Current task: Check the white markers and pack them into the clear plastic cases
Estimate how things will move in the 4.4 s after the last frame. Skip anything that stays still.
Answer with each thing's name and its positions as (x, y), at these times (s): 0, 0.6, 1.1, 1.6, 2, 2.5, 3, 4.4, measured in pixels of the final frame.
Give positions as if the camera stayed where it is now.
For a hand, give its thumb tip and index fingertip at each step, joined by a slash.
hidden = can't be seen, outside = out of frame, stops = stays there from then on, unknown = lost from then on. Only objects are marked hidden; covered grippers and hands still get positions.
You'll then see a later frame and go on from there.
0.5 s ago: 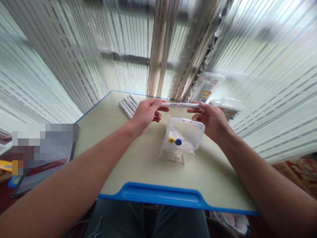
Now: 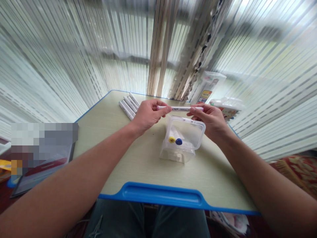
left hand: (175, 109)/(169, 109) (163, 99)/(166, 103) (172, 106)/(169, 109) (168, 98)/(168, 106) (176, 108)/(171, 112) (166, 95)/(167, 108) (164, 103)/(168, 106) (166, 106)/(168, 105)
right hand: (190, 110)/(191, 109) (198, 104)/(192, 104) (191, 108)/(192, 108) (198, 103)/(192, 104) (192, 109)/(192, 107) (199, 101)/(193, 107) (194, 106)/(191, 108) (193, 105)/(191, 109)

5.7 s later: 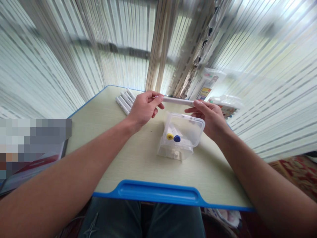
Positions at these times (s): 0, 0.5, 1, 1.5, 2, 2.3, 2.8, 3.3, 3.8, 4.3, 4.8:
white marker with pink ends: (179, 101) (181, 101) (181, 101) (182, 102) (182, 105) (182, 104) (184, 101) (179, 103) (180, 101) (179, 97) (252, 109)
left hand: (164, 98)/(164, 100) (169, 99)/(167, 102) (174, 102)/(173, 95) (173, 104)/(172, 99) (167, 109)/(165, 106) (170, 110)/(165, 107) (177, 102)/(173, 95) (165, 103)/(163, 102) (167, 95)/(161, 106) (159, 91)/(160, 99) (160, 97)/(164, 104)
right hand: (193, 101)/(192, 108) (196, 100)/(193, 108) (195, 107)/(194, 103) (196, 106)/(195, 104) (193, 109)/(195, 103) (194, 109)/(194, 103) (194, 107)/(193, 105) (195, 105)/(195, 103) (198, 101)/(194, 102) (196, 103)/(195, 97) (264, 142)/(287, 128)

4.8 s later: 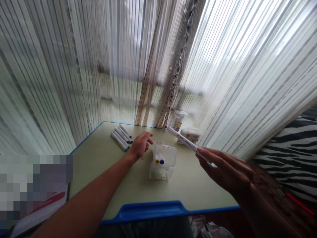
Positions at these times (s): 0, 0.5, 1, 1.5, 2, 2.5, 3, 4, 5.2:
white marker with pink ends: (188, 143) (189, 173) (169, 162) (164, 156) (164, 156) (166, 154) (164, 154) (164, 154) (165, 158)
left hand: (150, 133)/(153, 136) (151, 134)/(153, 137) (152, 135)/(154, 136) (153, 135)/(153, 136) (153, 136)/(153, 136) (152, 137)/(152, 137) (152, 137)/(152, 137) (151, 137)/(151, 137) (150, 140)/(149, 143)
right hand: (200, 156)/(197, 150) (209, 191)/(206, 183) (174, 171)/(172, 170) (165, 166)/(166, 165) (167, 166)/(167, 167) (189, 144)/(184, 145) (172, 166)/(168, 168) (168, 165)/(167, 168) (170, 142)/(168, 145)

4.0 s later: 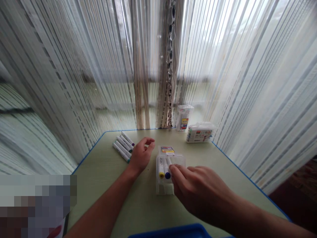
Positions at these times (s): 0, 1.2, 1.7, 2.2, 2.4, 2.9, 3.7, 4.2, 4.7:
white marker with pink ends: (170, 165) (173, 171) stops
white marker with teal ends: (121, 153) (121, 153) (121, 153) (117, 150) (116, 149) (112, 147) (167, 140) (172, 134) (172, 139)
left hand: (154, 144)/(155, 142) (154, 146)/(153, 150) (152, 149)/(151, 152) (128, 149)/(126, 144) (129, 152)/(125, 147) (117, 150)/(111, 142) (165, 144)/(167, 139) (162, 142)/(166, 137) (164, 141)/(164, 136)
right hand: (177, 180)/(176, 183) (177, 145)/(176, 149) (179, 147)/(177, 151) (179, 148)/(178, 153) (178, 149)/(178, 153) (178, 150)/(178, 154) (181, 138)/(180, 131) (182, 139)/(179, 132) (181, 140)/(179, 140)

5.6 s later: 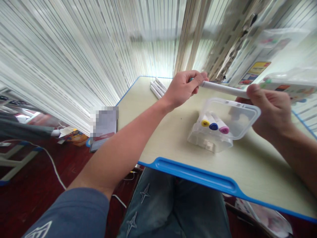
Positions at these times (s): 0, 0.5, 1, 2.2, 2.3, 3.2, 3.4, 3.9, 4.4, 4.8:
white marker with teal ends: (222, 89) (218, 88) (214, 88) (222, 84) (222, 84) (220, 77) (220, 77) (240, 66) (272, 73) (250, 79)
left hand: (205, 74)/(206, 83) (198, 89)/(200, 93) (205, 87)/(203, 90) (208, 86)/(205, 85) (208, 86)/(205, 84) (212, 77)/(209, 78) (212, 76)/(208, 80) (217, 80)/(220, 74) (221, 77)/(221, 74) (225, 83)/(225, 84)

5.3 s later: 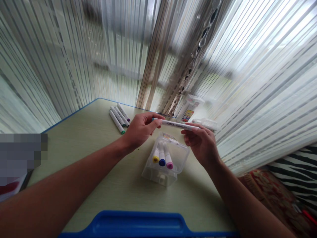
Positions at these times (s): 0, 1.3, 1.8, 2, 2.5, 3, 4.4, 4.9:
left hand: (165, 121)/(166, 121) (165, 124)/(166, 123) (168, 128)/(166, 123) (168, 129)/(166, 124) (165, 122)/(166, 123) (168, 127)/(165, 124) (168, 125)/(165, 123) (160, 118)/(165, 117)
right hand: (192, 129)/(186, 126) (190, 130)/(187, 125) (188, 132)/(186, 126) (188, 130)/(187, 127) (190, 128)/(188, 124) (188, 128)/(186, 124) (188, 127)/(187, 126) (196, 123)/(189, 121)

